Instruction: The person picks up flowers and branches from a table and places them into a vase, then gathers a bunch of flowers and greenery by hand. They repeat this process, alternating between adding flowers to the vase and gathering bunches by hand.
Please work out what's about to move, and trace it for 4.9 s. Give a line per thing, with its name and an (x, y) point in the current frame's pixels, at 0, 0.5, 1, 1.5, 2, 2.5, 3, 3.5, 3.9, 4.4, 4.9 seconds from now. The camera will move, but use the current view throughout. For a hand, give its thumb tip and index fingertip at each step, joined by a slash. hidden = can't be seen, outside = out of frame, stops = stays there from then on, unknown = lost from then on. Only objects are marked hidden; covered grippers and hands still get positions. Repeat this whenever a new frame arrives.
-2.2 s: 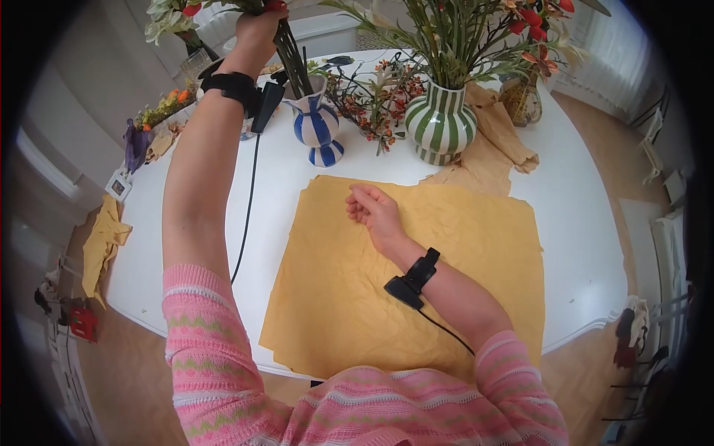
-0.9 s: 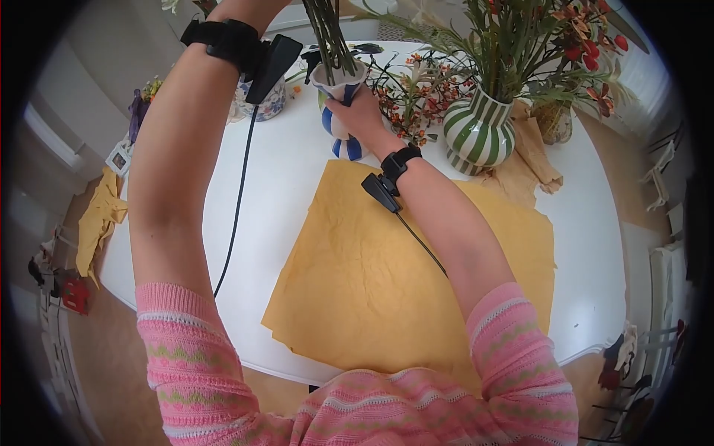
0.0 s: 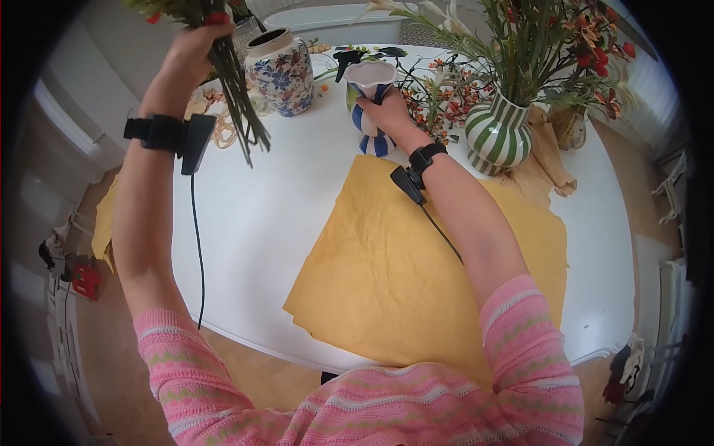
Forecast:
bunch of small orange and red flowers: (210, 22) (232, 85) (239, 151) (233, 162) (228, 168) stops
large mixed bouquet with white lilies: (530, 47) (530, 47) (530, 47) (530, 47) (530, 47) (530, 47) (540, 44) (538, 43) (538, 39) (535, 32) (538, 24)
left hand: (232, 22)/(229, 21) (218, 156)/(213, 140) (218, 224)/(211, 213) (217, 223)/(206, 220) (224, 234)/(198, 213) (232, 219)/(204, 197) (456, 183)/(436, 135) (527, 127)/(491, 72) (523, 127)/(505, 67) (512, 128)/(488, 74) (513, 129)/(498, 77)
right hand: (357, 100)/(371, 89) (358, 100)/(368, 87) (357, 101)/(369, 89) (356, 101)/(368, 92) (366, 109)/(388, 90) (516, 117)/(523, 111) (508, 96)/(516, 89) (507, 92)/(519, 77) (507, 86)/(523, 73) (509, 80)/(526, 74) (514, 61)/(526, 49)

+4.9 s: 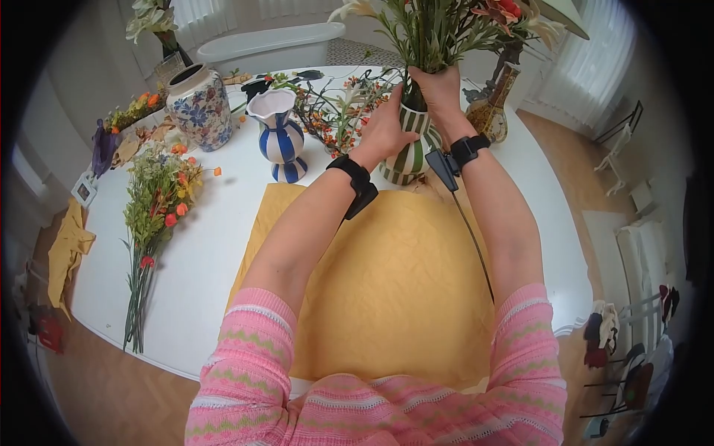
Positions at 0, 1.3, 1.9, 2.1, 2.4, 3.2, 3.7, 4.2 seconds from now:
large mixed bouquet with white lilies: (435, 25) (439, 14) outside (378, 22) (234, 107) (143, 245) (180, 241) (181, 235)
left hand: (416, 135)/(397, 86) (413, 137)/(386, 89) (357, 147)/(337, 88) (365, 205)/(329, 114) (288, 282)/(256, 216) (184, 336)/(170, 323) (193, 332)/(179, 318) (175, 318)/(162, 304)
right hand: (410, 67)/(424, 52) outside (421, 13)/outside (327, 101)/(330, 81) (208, 240)/(212, 204) (154, 337)/(156, 314) (185, 315)/(192, 313) (226, 324)/(226, 316)

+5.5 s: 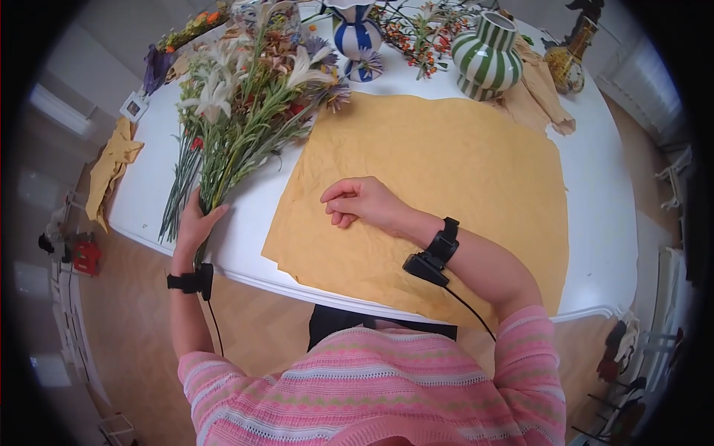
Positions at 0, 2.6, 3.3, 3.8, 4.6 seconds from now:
large mixed bouquet with white lilies: (245, 123) (240, 140) stops
white lily stem with green leaves: hidden (202, 127) (153, 114) (161, 104) (209, 87)
left hand: (226, 207)/(203, 185) (186, 189)/(184, 184) (144, 177)/(145, 170) (162, 172)/(163, 163) (213, 152)/(212, 145)

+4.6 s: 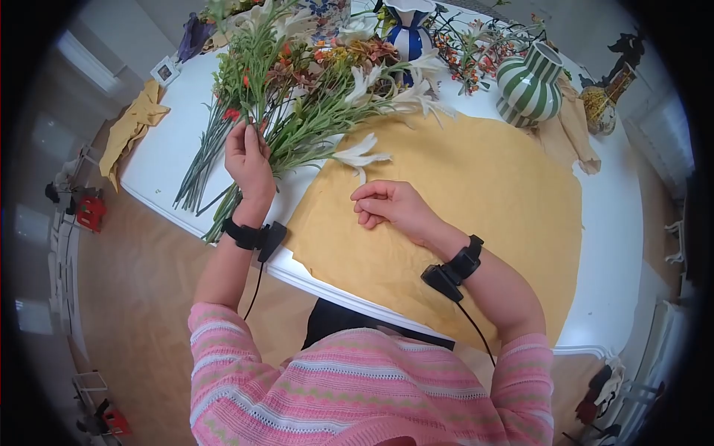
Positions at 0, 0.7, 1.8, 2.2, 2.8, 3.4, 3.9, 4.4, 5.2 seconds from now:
large mixed bouquet with white lilies: (312, 117) (312, 117) (312, 117) (304, 110) (302, 102) (302, 111) stops
white lily stem with green leaves: (257, 61) (324, 67) (523, 99) (522, 100) (529, 103) (535, 101) (557, 94) (595, 84) (592, 58)
left hand: (248, 128)/(249, 122) (309, 157)/(305, 141) (363, 171)/(364, 132) (313, 158)/(321, 120) (299, 135)/(306, 109) (333, 160)/(329, 113) (456, 166)/(457, 155) (447, 171)/(452, 170) (450, 164)/(454, 172)
right hand: (362, 204)/(354, 201) (366, 194)/(357, 191) (461, 122)/(454, 121) (461, 120)/(456, 124) (466, 122)/(459, 124) (472, 117)/(465, 116) (504, 106)/(498, 108) (543, 95)/(539, 96) (549, 67)/(546, 76)

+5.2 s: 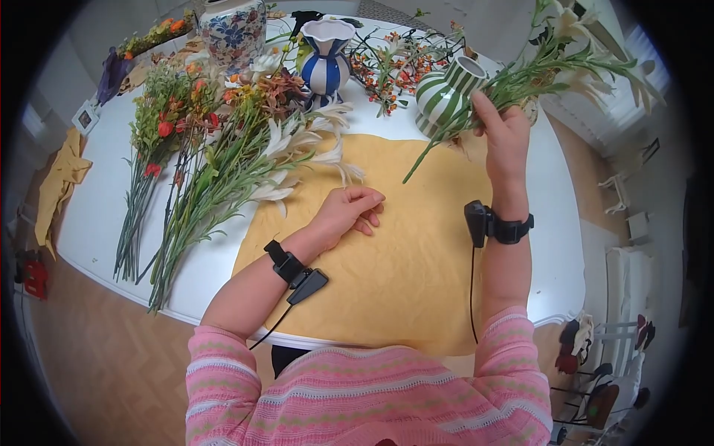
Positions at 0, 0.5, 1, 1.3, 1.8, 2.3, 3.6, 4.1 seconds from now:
white lily stem with green leaves: (524, 80) (480, 104) (449, 104) (443, 108) (439, 111) (438, 112) (250, 158) (219, 165)
left hand: (378, 197)/(383, 203) (377, 197)/(385, 201) (374, 197)/(388, 207) (372, 196)/(393, 217) (368, 192)/(390, 218) (365, 187)/(388, 219) (199, 198)/(213, 236) (153, 244)/(168, 271)
right hand: (477, 94)/(474, 102) (424, 140)/(423, 153) (401, 150)/(403, 162) (395, 157)/(397, 167) (391, 160)/(394, 173) (388, 164)/(390, 172) (369, 200)/(365, 187) (368, 215)/(362, 204)

